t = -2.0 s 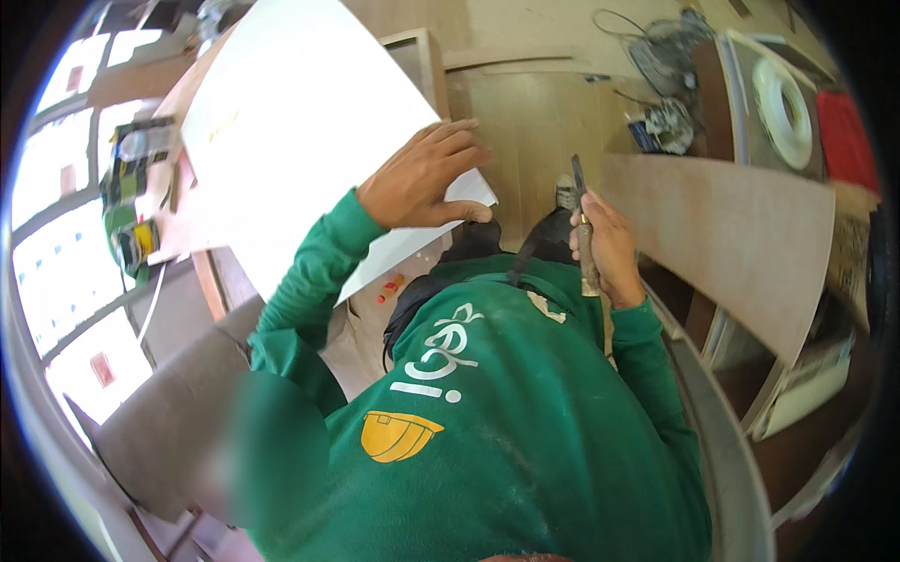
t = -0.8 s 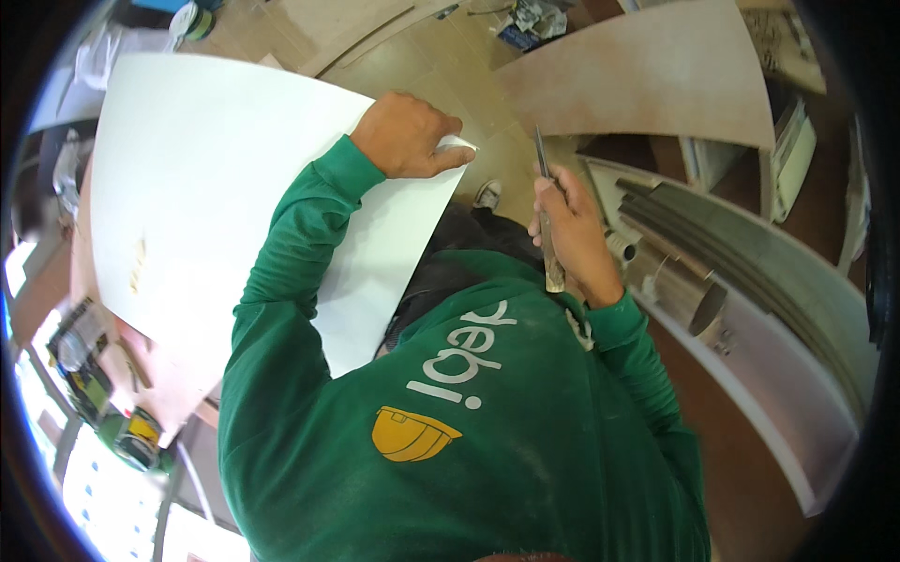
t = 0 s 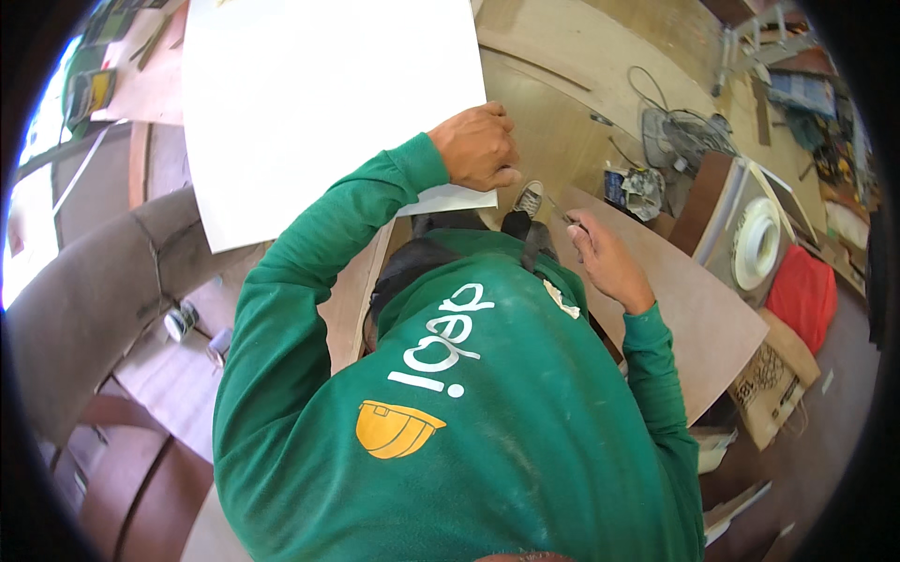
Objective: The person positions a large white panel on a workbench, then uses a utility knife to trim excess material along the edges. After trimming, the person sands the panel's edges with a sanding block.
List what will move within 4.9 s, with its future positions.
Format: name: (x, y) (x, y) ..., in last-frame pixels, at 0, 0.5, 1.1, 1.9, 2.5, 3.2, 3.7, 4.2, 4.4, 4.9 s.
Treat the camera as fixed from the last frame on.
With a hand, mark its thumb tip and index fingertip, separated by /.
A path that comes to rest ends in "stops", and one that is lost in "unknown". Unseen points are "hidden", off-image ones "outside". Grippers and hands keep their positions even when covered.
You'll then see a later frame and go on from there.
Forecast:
large white panel: (330, 84) (319, 103) (319, 103) (346, 84) (337, 89) (333, 97) (343, 90) (331, 105) stops
wooden-handled chisel knife: (575, 225) (581, 210) (400, 131) (443, 203) (451, 200) (446, 206) (452, 202) (440, 213) (444, 208) (453, 209)
left hand: (512, 175)/(494, 163) (495, 196)/(489, 184) (536, 217)/(527, 211) (465, 177)/(450, 157) (453, 170)/(442, 154) (459, 183)/(442, 160) (455, 180)/(448, 161) (454, 185)/(441, 165) stops
right hand: (572, 228)/(571, 220) (577, 220)/(577, 201) (414, 134)/(385, 144) (445, 199)/(442, 209) (447, 193)/(452, 205) (433, 202)/(448, 214) (442, 203)/(454, 209) (436, 216)/(444, 219) (435, 212)/(446, 213) (444, 208)/(456, 211)

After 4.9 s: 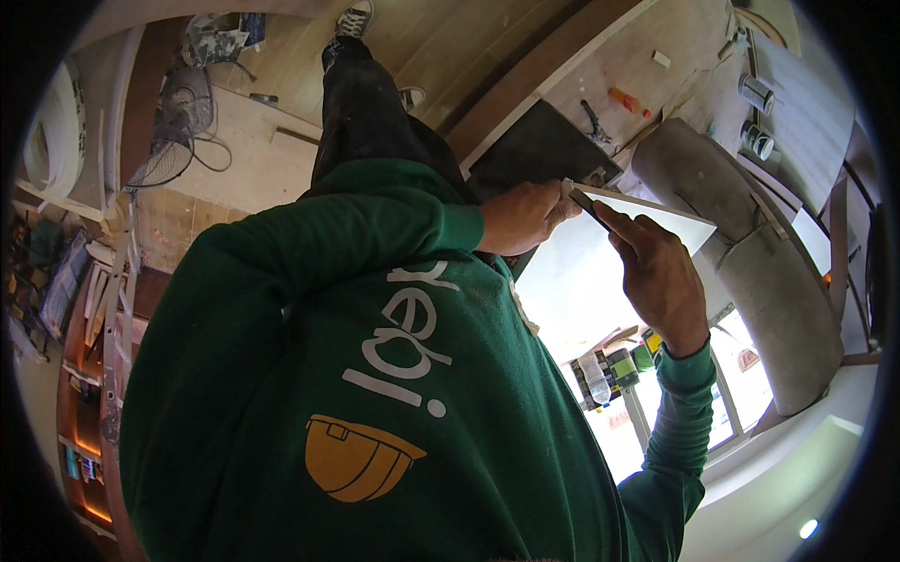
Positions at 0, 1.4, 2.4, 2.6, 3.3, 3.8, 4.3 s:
wooden-handled chisel knife: (607, 221) (607, 211) (637, 197) (629, 214) (614, 216) (616, 216) (609, 207)
right hand: (617, 238)/(602, 209) (618, 220)/(600, 194) (636, 210)/(623, 181) (638, 228)/(624, 202) (628, 233)/(607, 202) (630, 228)/(608, 199) (622, 220)/(602, 196)

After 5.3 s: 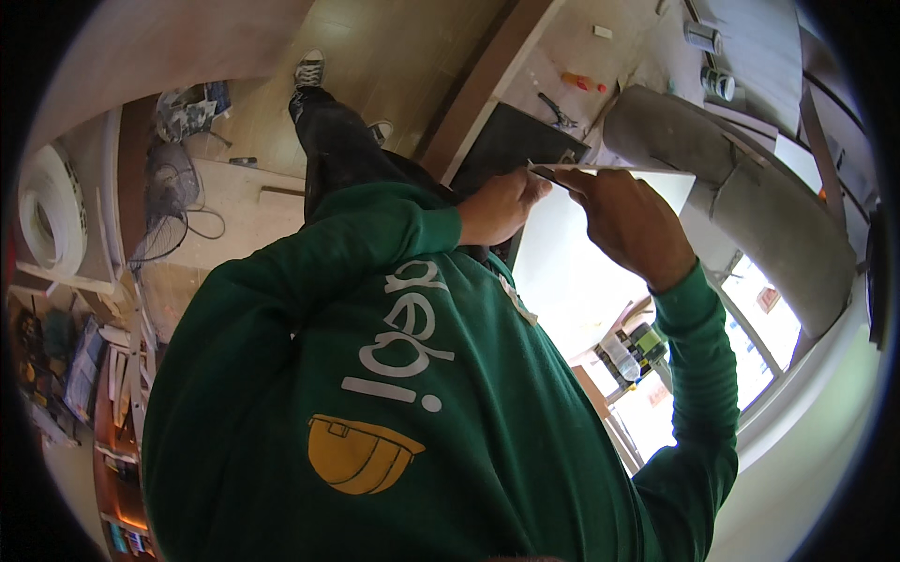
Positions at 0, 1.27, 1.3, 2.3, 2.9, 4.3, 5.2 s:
large white panel: (582, 271) (596, 254) (596, 252) (595, 232) (593, 234) (592, 226) (600, 227)
wooden-handled chisel knife: (571, 185) (621, 188) (615, 185) (589, 189) (589, 183) (584, 180) (628, 157)
left hand: (546, 182)/(534, 189) (562, 189)/(550, 200) (562, 187)/(551, 200) (593, 197)/(553, 201) (590, 195)/(552, 199) (588, 177)/(574, 200) (542, 161)/(547, 173)
right hand: (590, 194)/(566, 176) (623, 216)/(616, 176) (624, 216)/(612, 177) (620, 218)/(594, 184) (620, 212)/(594, 181) (619, 202)/(594, 177) (631, 176)/(623, 152)

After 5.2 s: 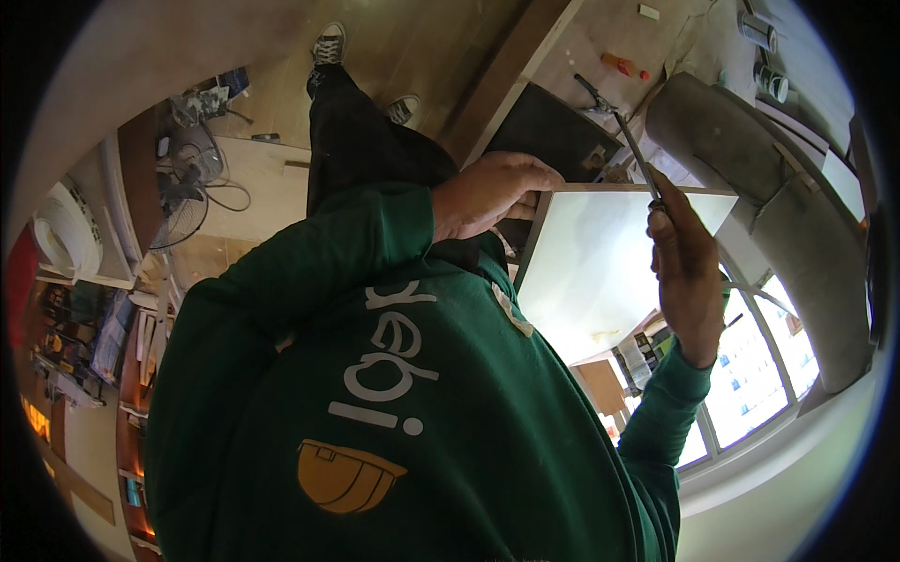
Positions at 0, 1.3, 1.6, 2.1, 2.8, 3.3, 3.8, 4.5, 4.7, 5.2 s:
large white panel: (607, 267) (617, 297) (605, 284) (603, 295) (599, 300) (600, 324) (601, 322) (607, 300) (606, 299) (593, 323)
wooden-handled chisel knife: (654, 187) (554, 321) (544, 315) (538, 317) (542, 319) (557, 329) (547, 334) stops
orange sanding block: hidden hidden hidden hidden hidden (643, 329) (643, 329) (670, 310) (618, 331) (497, 370)
left hand: (555, 175)/(562, 185) (513, 139)/(522, 136) (500, 140)/(507, 131) (504, 144)/(534, 130) (522, 192)/(565, 202) (542, 295)/(577, 296) (583, 312)/(599, 305) (570, 320)/(590, 310) (566, 321)/(589, 313) (565, 328)/(593, 317)
right hand: (653, 213)/(651, 177) (547, 310)/(549, 290) (546, 306)/(544, 287) (551, 312)/(546, 288) (552, 303)/(542, 287) (548, 310)/(549, 312) (583, 314)/(593, 309) (664, 314)/(660, 318) (620, 331)/(619, 333) (508, 386)/(503, 366)

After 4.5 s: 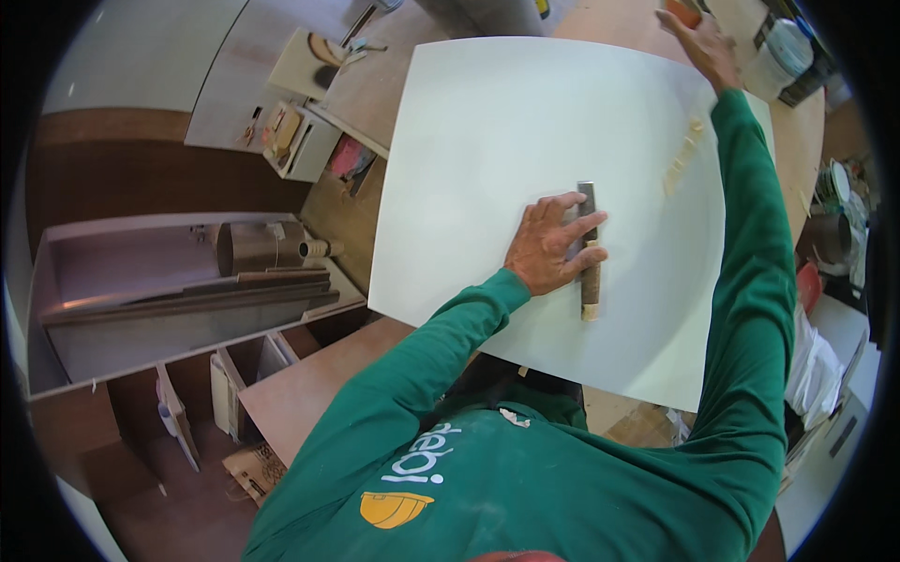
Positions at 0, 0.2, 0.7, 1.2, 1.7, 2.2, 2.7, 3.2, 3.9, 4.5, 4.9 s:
large white panel: (555, 204) (563, 202) (590, 223) (582, 276) (612, 300) (617, 303) (627, 302) (628, 301) (623, 307) (619, 312) (613, 310)
orange sanding block: (682, 13) (729, 120) (747, 360) (638, 464) (635, 453) (697, 406) (697, 406) (738, 369) (690, 413) (611, 472) (682, 421)
left hand: (603, 255)/(604, 216) (610, 259)/(612, 216) (611, 266)/(616, 210) (584, 334)/(615, 292) (660, 308)/(688, 271) (713, 272)/(733, 216) (715, 277)/(734, 222) (717, 277)/(739, 225) unknown
right hand: (683, 28)/(712, 24) (709, 124)/(742, 113) (760, 364)/(756, 345) (652, 473)/(640, 464) (619, 461)/(646, 454) (691, 409)/(721, 398) (695, 416)/(705, 393) (731, 386)/(730, 365) (709, 407)/(713, 386) (615, 474)/(632, 453) (668, 436)/(680, 417)

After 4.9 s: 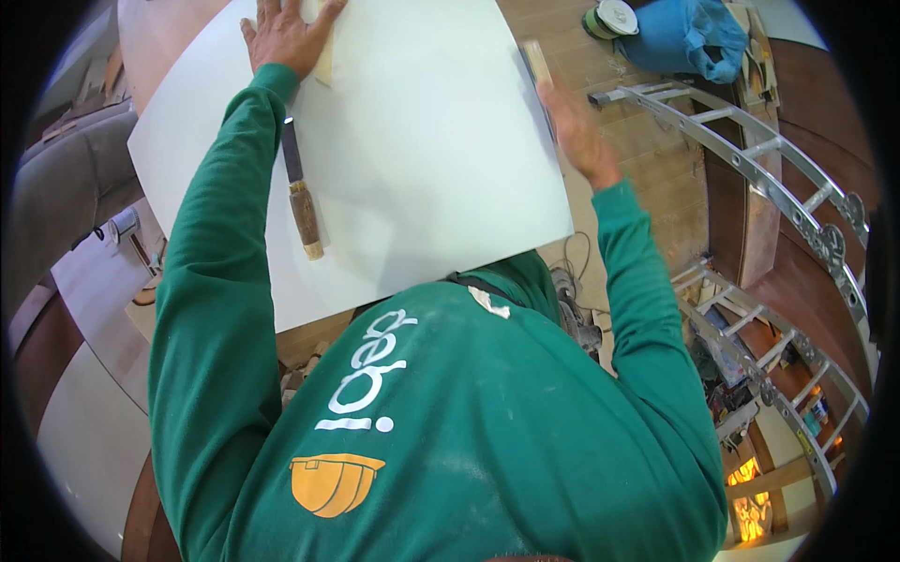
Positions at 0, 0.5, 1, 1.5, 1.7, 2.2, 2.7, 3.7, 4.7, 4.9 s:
large white panel: (359, 133) (355, 130) (334, 120) (333, 110) (326, 115) (340, 115) (350, 115) (352, 128) (328, 141) (326, 146)
orange sanding block: (539, 72) (525, 48) outside (563, 127) outside (574, 176) (544, 117) (468, 8) (551, 221) (532, 212)
left hand: (343, 3)/outside (343, 3)/outside (352, 1)/outside (353, 7)/outside (345, 11)/outside (350, 7)/outside outside (337, 6)/outside (302, 116)/(284, 66) unknown
right hand: (541, 95)/(540, 73) (519, 85)/(548, 41) outside (547, 128)/(566, 86) outside (560, 185)/(576, 140) outside (468, 25)/outside (528, 225)/(583, 218) (514, 221)/(567, 212)

